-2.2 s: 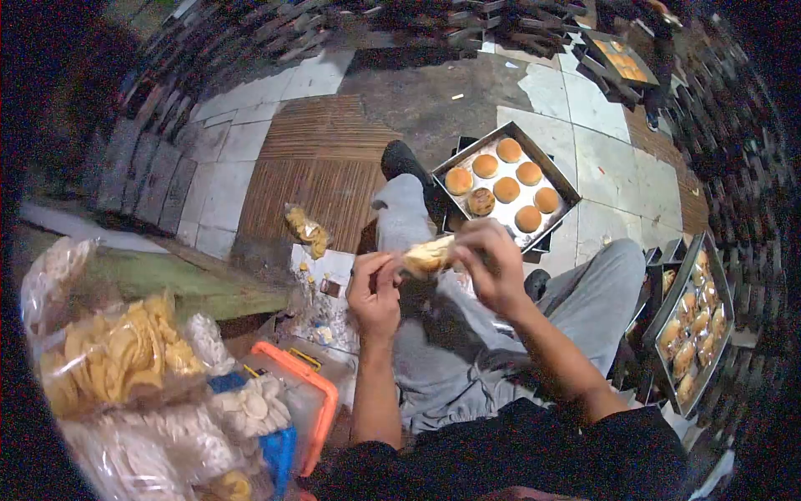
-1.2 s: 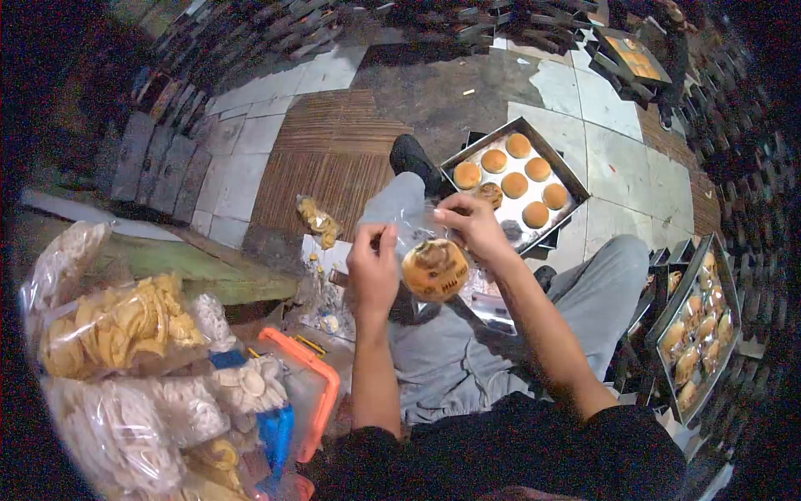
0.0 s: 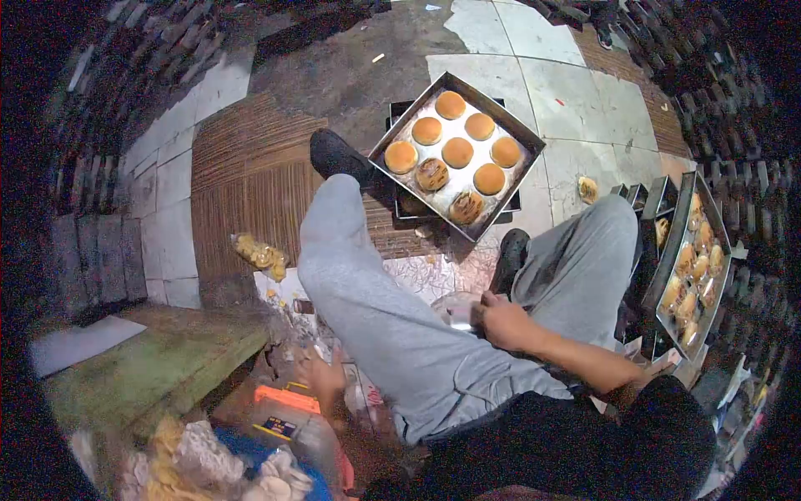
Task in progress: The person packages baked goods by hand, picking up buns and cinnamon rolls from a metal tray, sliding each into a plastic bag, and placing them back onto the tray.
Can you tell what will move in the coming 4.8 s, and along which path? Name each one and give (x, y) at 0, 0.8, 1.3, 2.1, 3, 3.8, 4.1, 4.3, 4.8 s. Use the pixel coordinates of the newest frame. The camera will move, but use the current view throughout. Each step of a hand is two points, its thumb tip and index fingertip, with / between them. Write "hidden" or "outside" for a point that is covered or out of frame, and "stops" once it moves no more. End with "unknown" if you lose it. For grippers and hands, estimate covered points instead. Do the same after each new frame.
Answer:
round golden bun: (458, 153) (458, 153) (458, 153) (465, 191) (364, 247) (377, 327) (377, 312) (404, 324) (371, 309)
clear printed plastic bag: (461, 311) (470, 284) (392, 202) (371, 214) (370, 243) (373, 311) (382, 303) (387, 296) (371, 307)
left hand: (330, 348)/(307, 340) (471, 287)/(481, 271) (391, 194)/(384, 189) (338, 195)/(352, 187) (325, 269)/(353, 235) (350, 339)/(341, 333) (348, 340)/(347, 341) (338, 329)/(329, 333) (364, 340)/(363, 340)
right hand: (482, 324)/(484, 316) (507, 330)/(502, 287) (415, 280)/(413, 223) (472, 193)/(472, 182) (458, 428)/(460, 420) (397, 316)/(395, 308) (415, 297)/(412, 288) (401, 285)/(402, 277) (387, 288)/(392, 299)

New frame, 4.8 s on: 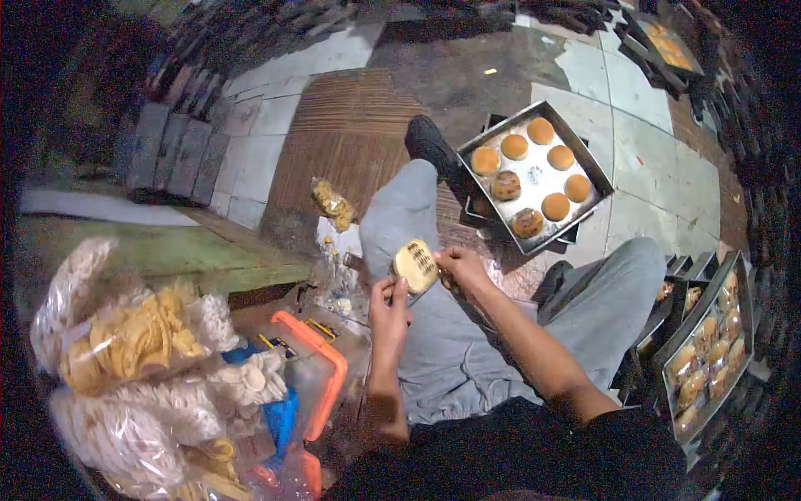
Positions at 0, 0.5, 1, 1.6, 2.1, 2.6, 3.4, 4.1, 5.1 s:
round golden bun: (416, 266) (527, 189) (540, 174) stops
round golden bun: (486, 160) (486, 160) (486, 160) (486, 160) (486, 160) (494, 194) (485, 208) (424, 253) (429, 250)
clear printed plastic bag: (416, 266) (527, 189) (540, 174) stops
clear printed plastic bag: hidden hidden (511, 311) (492, 235) (359, 186) (426, 178) (481, 203) (428, 246) (427, 236)
left hand: (400, 281)/(399, 284) (488, 307)/(493, 298) (512, 305)/(511, 288) (516, 228)/(503, 193) (363, 142)/(358, 150) (399, 148)/(418, 143) (473, 214)/(493, 205) (404, 271)/(429, 272) (381, 239)/(374, 246)
right hand: (437, 251)/(436, 263) (535, 191)/(539, 202) (527, 291)/(528, 280) (484, 282)/(499, 216) (470, 173)/(466, 164) (497, 187)/(504, 184) (488, 262)/(488, 234) (448, 279)/(446, 252) (441, 211)/(444, 217)

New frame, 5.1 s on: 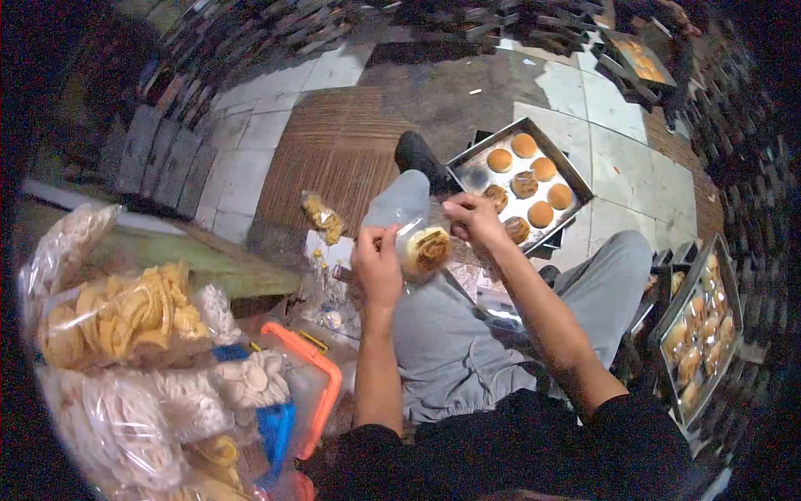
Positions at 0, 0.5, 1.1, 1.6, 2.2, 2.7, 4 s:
round golden bun: (427, 252) (455, 250) (479, 173) stops
round golden bun: (541, 214) (541, 214) (541, 214) (541, 214) (541, 214) (534, 215) (434, 223)
clear printed plastic bag: (423, 240) (453, 252) (479, 173) stops
clear printed plastic bag: hidden hidden (487, 300) (502, 277) (417, 197) (435, 187) (429, 227)
left hand: (393, 228)/(385, 236) (461, 254)/(449, 230) (493, 296)/(490, 287) (513, 258)/(522, 249) (422, 162)/(427, 165) (433, 148)/(444, 146) (407, 219)/(438, 204)
right hand: (445, 206)/(447, 213) (479, 213)/(459, 220) (503, 278)/(497, 269) (540, 278)/(539, 259) (492, 215)/(493, 205) (534, 205)/(542, 208) (470, 255)/(468, 237)

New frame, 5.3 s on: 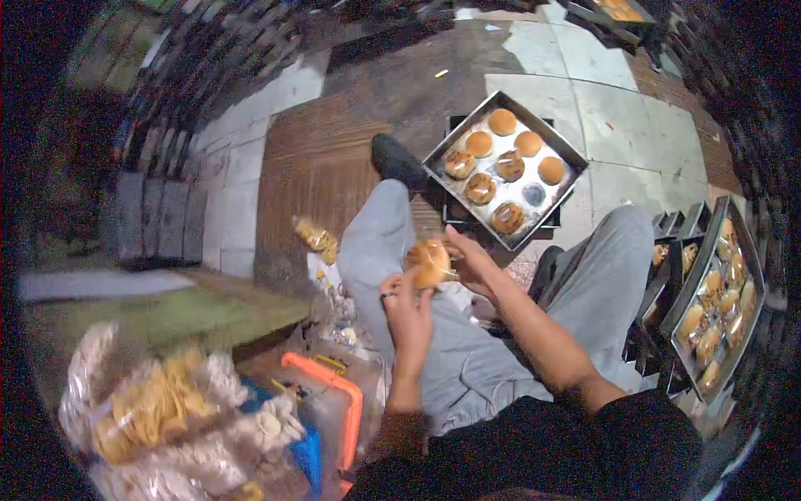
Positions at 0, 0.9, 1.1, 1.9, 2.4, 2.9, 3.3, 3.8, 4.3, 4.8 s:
round golden bun: (427, 263) (530, 194) stops
round golden bun: (479, 144) (479, 144) (479, 144) (479, 144) (479, 144) (478, 156) (450, 236) (429, 226) (384, 237) (398, 289)
clear printed plastic bag: (427, 263) (530, 194) stops
clear printed plastic bag: hidden (496, 280) (488, 272) (484, 242) (372, 211) (394, 194) (420, 200) (431, 225) (387, 232) (401, 279)
left hand: (427, 287)/(406, 267) (496, 292)/(491, 288) (496, 261)/(503, 247) (489, 284)/(515, 255) (352, 180)/(354, 184) (362, 169)/(378, 161) (389, 196)/(407, 186) (390, 236)/(420, 214) (341, 257)/(369, 227) (368, 302)/(361, 295)
right hand: (442, 237)/(432, 242) (528, 278)/(528, 269) (521, 304)/(515, 272) (496, 311)/(500, 255) (432, 212)/(426, 194) (472, 158)/(478, 156) (458, 255)/(464, 214) (433, 309)/(437, 296) (449, 416)/(441, 403) (411, 280)/(413, 271)

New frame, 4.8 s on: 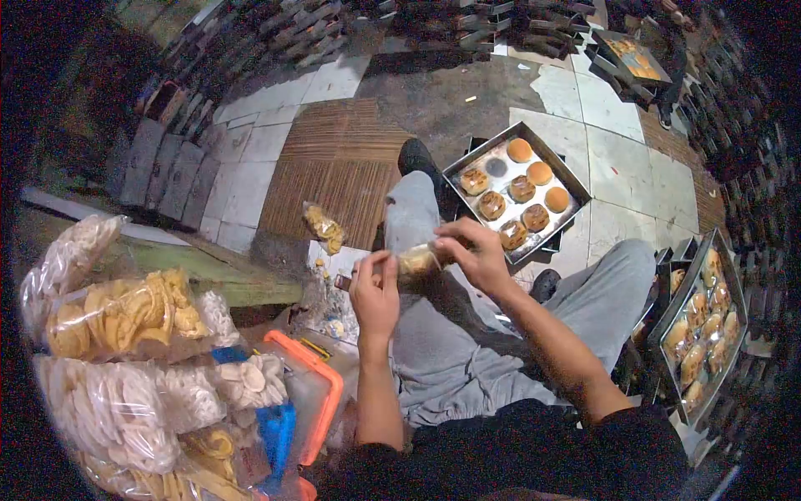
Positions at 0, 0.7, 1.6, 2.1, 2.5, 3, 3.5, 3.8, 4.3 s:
round golden bun: (417, 262) (445, 259) (487, 232) (503, 169) stops
round golden bun: (539, 173) (539, 173) (539, 173) (539, 173) (539, 173) (539, 173) (535, 173) (529, 195) (448, 232)
clear printed plastic bag: (417, 259) (441, 247) (486, 233) (503, 169) stops
clear printed plastic bag: hidden hidden hidden (499, 276) (535, 237) (462, 164) (431, 140) (450, 151) (430, 196)
left hand: (394, 261)/(386, 256) (392, 235)/(389, 239) (488, 288)/(486, 276) (489, 308)/(487, 294) (516, 235)/(524, 223) (437, 171)/(439, 174) (407, 156)/(421, 155) (423, 155)/(435, 152) (408, 201)/(438, 186)
right hand: (441, 243)/(443, 236) (460, 210)/(462, 212) (496, 200)/(487, 206) (506, 308)/(504, 298) (537, 259)/(536, 234) (470, 216)/(467, 192) (538, 161)/(547, 165) (539, 191)/(542, 193) (469, 271)/(456, 241)

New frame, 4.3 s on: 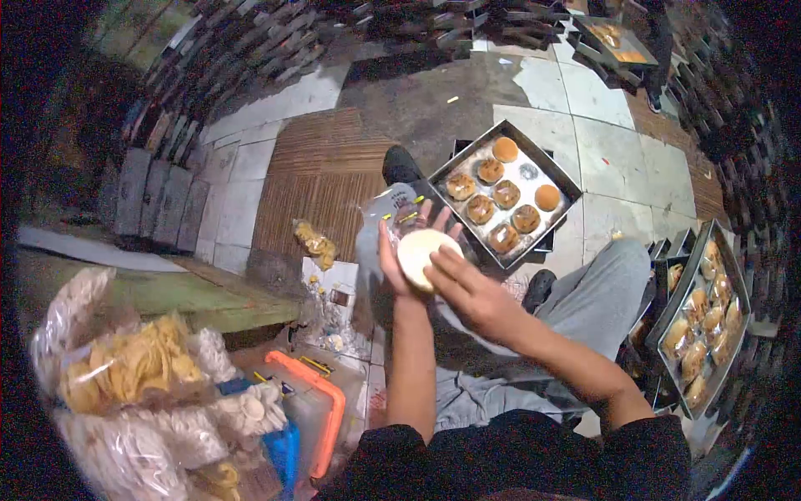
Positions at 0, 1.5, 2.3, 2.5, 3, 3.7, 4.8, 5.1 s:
round golden bun: (425, 258) (427, 271) (467, 244) (512, 199) (532, 171) stops
round golden bun: (547, 197) (547, 197) (547, 197) (547, 197) (547, 197) (547, 197) (516, 195) (443, 232)
clear printed plastic bag: (404, 222) (425, 266) (467, 246) (512, 200) (532, 171) stops
clear printed plastic bag: hidden hidden hidden hidden (491, 302) (522, 227) (428, 176) (420, 182)
left hand: (384, 226)/(415, 206) (378, 272)/(373, 273) (472, 270)/(469, 244) (480, 320)/(482, 315) (492, 316)/(487, 300) (528, 272)/(533, 230) (405, 172)/(425, 161) (382, 195)/(429, 165)
right hand: (450, 296)/(433, 268) (444, 242)/(448, 237) (479, 225)/(468, 226) (525, 184)/(517, 190) (501, 316)/(500, 308) (508, 280)/(518, 226) (538, 203)/(515, 191) (470, 278)/(461, 252)

